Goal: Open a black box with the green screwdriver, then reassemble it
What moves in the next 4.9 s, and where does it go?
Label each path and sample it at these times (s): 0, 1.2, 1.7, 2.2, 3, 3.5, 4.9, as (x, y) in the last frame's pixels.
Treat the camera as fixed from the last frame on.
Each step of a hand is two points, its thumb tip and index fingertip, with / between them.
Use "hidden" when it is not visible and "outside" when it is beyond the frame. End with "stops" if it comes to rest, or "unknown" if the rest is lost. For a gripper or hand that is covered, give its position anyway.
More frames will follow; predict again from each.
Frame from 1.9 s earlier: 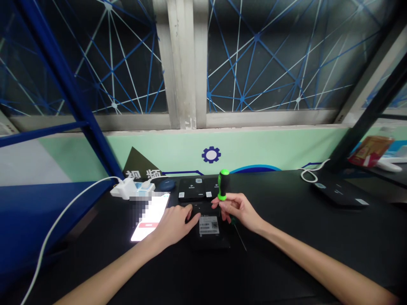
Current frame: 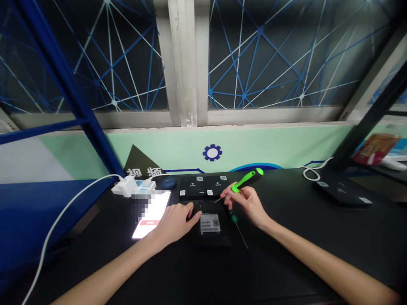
bright green and black screwdriver: (243, 181) (233, 184) (227, 187) (224, 187) (247, 191) stops
left hand: (200, 211)/(188, 220) (199, 212)/(188, 219) (199, 212)/(188, 219) (200, 212)/(188, 219) (199, 211)/(188, 220) (200, 211)/(188, 219) (202, 214)/(198, 205)
right hand: (229, 190)/(227, 196) (220, 200)/(228, 201) (223, 201)/(217, 203) (220, 204)/(226, 205) (228, 196)/(227, 197) (231, 188)/(228, 201) (229, 188)/(232, 198)

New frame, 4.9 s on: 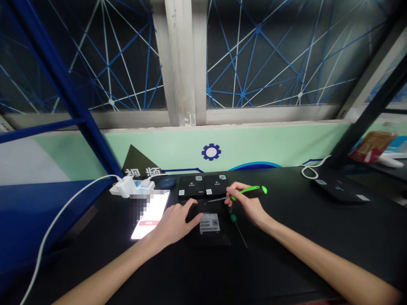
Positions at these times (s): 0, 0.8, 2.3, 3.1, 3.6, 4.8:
bright green and black screwdriver: (245, 193) (247, 192) (253, 188) (252, 189) (254, 187) (243, 208)
black box cover with white label: (210, 225) (210, 228) (209, 236) (208, 236) (208, 236) (209, 232)
left hand: (201, 214)/(197, 205) (205, 222)/(193, 216) (203, 231)/(187, 228) (203, 225)/(198, 215) (203, 238)/(195, 219) (201, 216)/(196, 214)
right hand: (228, 188)/(231, 198) (230, 185)/(233, 195) (234, 183)/(237, 192) (234, 184)/(238, 196) (244, 177)/(243, 192) (231, 196)/(246, 205)

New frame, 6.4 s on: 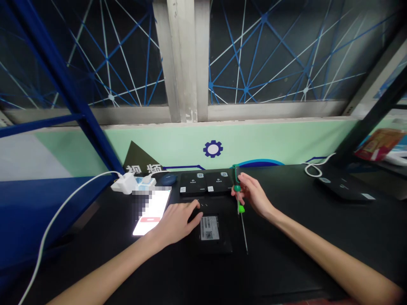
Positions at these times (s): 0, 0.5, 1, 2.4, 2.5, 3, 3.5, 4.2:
small dark green screwdriver: (237, 182) (239, 179) (236, 180) (224, 176) stops
left hand: (201, 212)/(198, 211) (205, 218)/(202, 207) (210, 260)/(208, 207) (209, 256)/(208, 206) (209, 257)/(208, 206) (209, 263)/(212, 205) stops
right hand: (238, 177)/(240, 185) (232, 185)/(235, 178) (229, 188)/(230, 182) (221, 182)/(220, 181) (219, 183)/(218, 182) (219, 178)/(224, 181) (219, 180)/(222, 183) (218, 181)/(222, 184)

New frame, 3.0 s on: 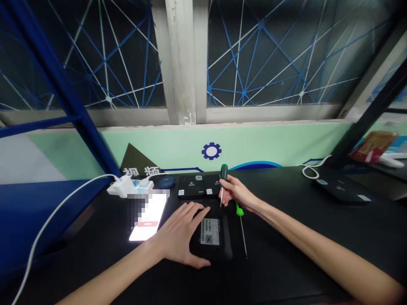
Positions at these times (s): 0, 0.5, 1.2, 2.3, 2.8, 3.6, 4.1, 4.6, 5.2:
small dark green screwdriver: (223, 178) (222, 180) (222, 180) (229, 195) (227, 204) (229, 212) (230, 217) stops
black box cover with white label: (211, 233) (210, 232) (211, 233) (211, 231) (211, 231) (210, 231) (211, 232) (211, 229) (212, 199)
left hand: (208, 269)/(211, 209) (207, 266)/(211, 209) (206, 268)/(210, 207) (197, 214)/(201, 210) (193, 210)/(186, 223) (187, 209)/(182, 219) stops
right hand: (218, 180)/(222, 183) (217, 183)/(221, 186) (217, 184)/(221, 186) (227, 198)/(240, 204) (227, 207)/(237, 213) (217, 242)/(208, 215) (221, 262)/(203, 220) (224, 256)/(213, 221) (219, 215)/(220, 199)

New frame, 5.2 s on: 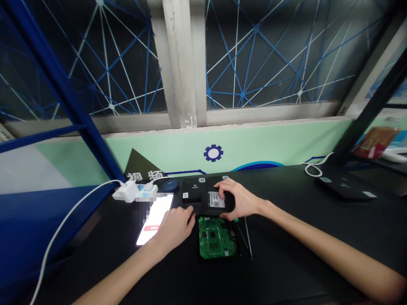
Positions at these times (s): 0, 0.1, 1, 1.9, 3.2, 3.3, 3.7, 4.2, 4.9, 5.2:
black box cover with white label: (217, 201) (214, 195) (210, 190) stops
green circuit board: (218, 237) (218, 237) (218, 237) (216, 237) (216, 237) (216, 239) (216, 237) (225, 214) (231, 201) (233, 198)
left hand: (193, 214)/(189, 220) (193, 214)/(189, 220) (193, 214)/(190, 220) (193, 214)/(189, 221) (193, 214)/(189, 221) (193, 214)/(189, 221) (193, 215)/(190, 221) (193, 211)/(188, 221) (192, 223)/(189, 237) (192, 224)/(190, 239)
right hand: (224, 216)/(225, 200) (221, 210)/(221, 195) (217, 203)/(216, 193) (231, 230)/(227, 230) (230, 234)/(228, 227) (231, 235)/(229, 228) (231, 232)/(229, 226) (229, 213)/(230, 211) (232, 201)/(232, 201) (232, 204)/(233, 199)

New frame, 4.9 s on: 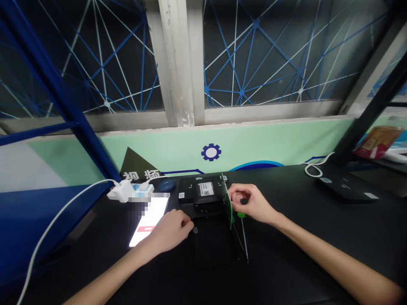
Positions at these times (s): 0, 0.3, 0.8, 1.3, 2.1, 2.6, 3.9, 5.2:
green circuit board: (227, 202) (229, 198) (241, 187) (233, 201) (213, 231) (210, 234) (211, 238) (213, 238)
left hand: (188, 224)/(184, 239) (187, 225)/(184, 241) (188, 222)/(185, 235) (187, 222)/(185, 234) (187, 221)/(185, 233) (188, 221)/(186, 232) (190, 220)/(185, 233) (192, 216)/(185, 227)
right hand: (227, 203)/(228, 202) (228, 205)/(229, 200) (234, 195)/(230, 182) (228, 213)/(233, 210) (225, 229)/(222, 225) (226, 229)/(223, 226) (224, 229)/(222, 228) (220, 198)/(216, 197)

